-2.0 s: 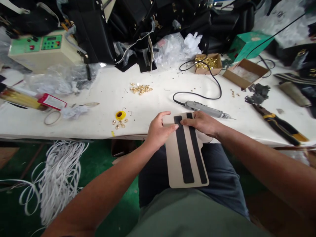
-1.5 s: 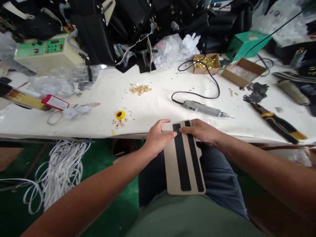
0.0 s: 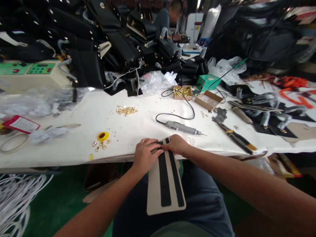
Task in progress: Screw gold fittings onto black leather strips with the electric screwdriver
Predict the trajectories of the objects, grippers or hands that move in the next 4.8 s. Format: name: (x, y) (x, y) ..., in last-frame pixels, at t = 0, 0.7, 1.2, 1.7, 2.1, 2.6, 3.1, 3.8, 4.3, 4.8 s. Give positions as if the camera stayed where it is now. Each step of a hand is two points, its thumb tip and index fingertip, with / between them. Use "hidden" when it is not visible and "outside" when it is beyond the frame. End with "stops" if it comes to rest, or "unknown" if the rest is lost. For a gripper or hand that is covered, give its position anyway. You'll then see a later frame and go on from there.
right hand: (164, 149)/(166, 150) (203, 127)/(202, 127) (208, 125)/(206, 124) (204, 126)/(203, 126) (211, 115)/(210, 117) (209, 116)/(209, 116) (210, 116)/(209, 117) (210, 115)/(210, 118) (207, 114)/(208, 116) (207, 113)/(208, 116)

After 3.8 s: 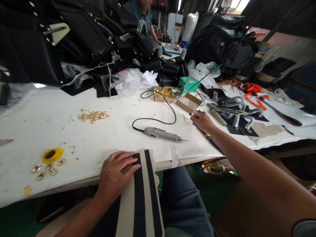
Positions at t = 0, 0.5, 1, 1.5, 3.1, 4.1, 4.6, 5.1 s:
beige and black leather panel with black strips: (140, 197) (140, 196) (140, 197) (140, 197) (146, 200) (145, 202) (144, 200) (145, 198)
left hand: (137, 164)/(137, 160) (137, 164)/(137, 160) (137, 164)/(137, 160) (137, 164)/(137, 160) (142, 167)/(139, 163) stops
right hand: (191, 119)/(191, 122) (188, 118)/(189, 120) (188, 118)/(189, 120) (189, 119)/(189, 120) (188, 124)/(188, 124) (138, 165)/(140, 167) (137, 166)/(142, 163) (152, 147)/(154, 141)

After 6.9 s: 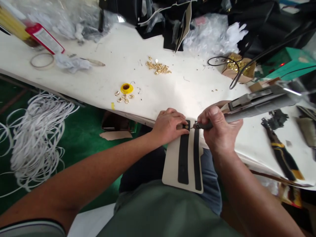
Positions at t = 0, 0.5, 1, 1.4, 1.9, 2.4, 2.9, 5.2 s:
grey electric screwdriver: (249, 107) (243, 107) (238, 107) (233, 104) (234, 102) (235, 104) (242, 111) (237, 103)

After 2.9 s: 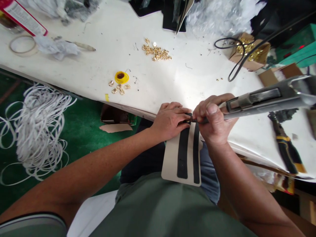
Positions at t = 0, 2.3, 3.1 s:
grey electric screwdriver: (257, 102) (250, 93) (250, 94)
right hand: (208, 105)/(207, 114) (203, 101)/(204, 112) (202, 100)/(204, 111)

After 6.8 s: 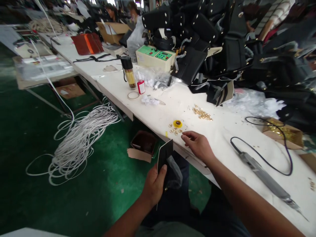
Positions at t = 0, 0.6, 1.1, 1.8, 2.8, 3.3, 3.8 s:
beige and black leather panel with black strips: (165, 171) (169, 179) (185, 178) (225, 193) (230, 199) (248, 211) (239, 207)
gold loop fitting: hidden (184, 133) (196, 168) (243, 196) (239, 197) hidden hidden
left hand: (166, 164)/(170, 159) (169, 170)/(170, 164) (185, 177)/(186, 170) (228, 204)/(226, 191) (229, 217)/(234, 196) (244, 227)/(248, 195) (240, 189)/(233, 176)
right hand: (181, 136)/(181, 136) (185, 135)/(185, 134) (197, 170)/(195, 168) (245, 202)/(242, 201) (239, 210)/(237, 200) (260, 203)/(241, 200) (251, 191)/(241, 187)

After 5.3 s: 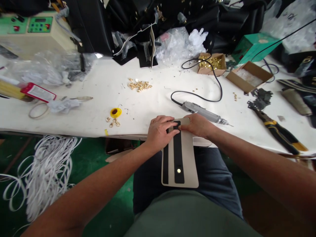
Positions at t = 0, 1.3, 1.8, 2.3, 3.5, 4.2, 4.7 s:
beige and black leather panel with black strips: (179, 155) (176, 148) (179, 155) (180, 156) (179, 164) (175, 139) (174, 140)
small gold screw: (179, 170) (174, 166) (179, 170) (181, 171) (179, 172) hidden hidden
left hand: (177, 130)/(178, 125) (174, 127)/(176, 123) (176, 130)/(177, 124) (179, 131)/(178, 125) (177, 133)/(178, 125) (172, 134)/(176, 124) (171, 133)/(176, 125)
right hand: (180, 128)/(183, 129) (242, 99)/(240, 97) (241, 97)/(239, 100) (240, 93)/(239, 94) (177, 127)/(176, 130) (176, 126)/(175, 126) (175, 126)/(175, 126)

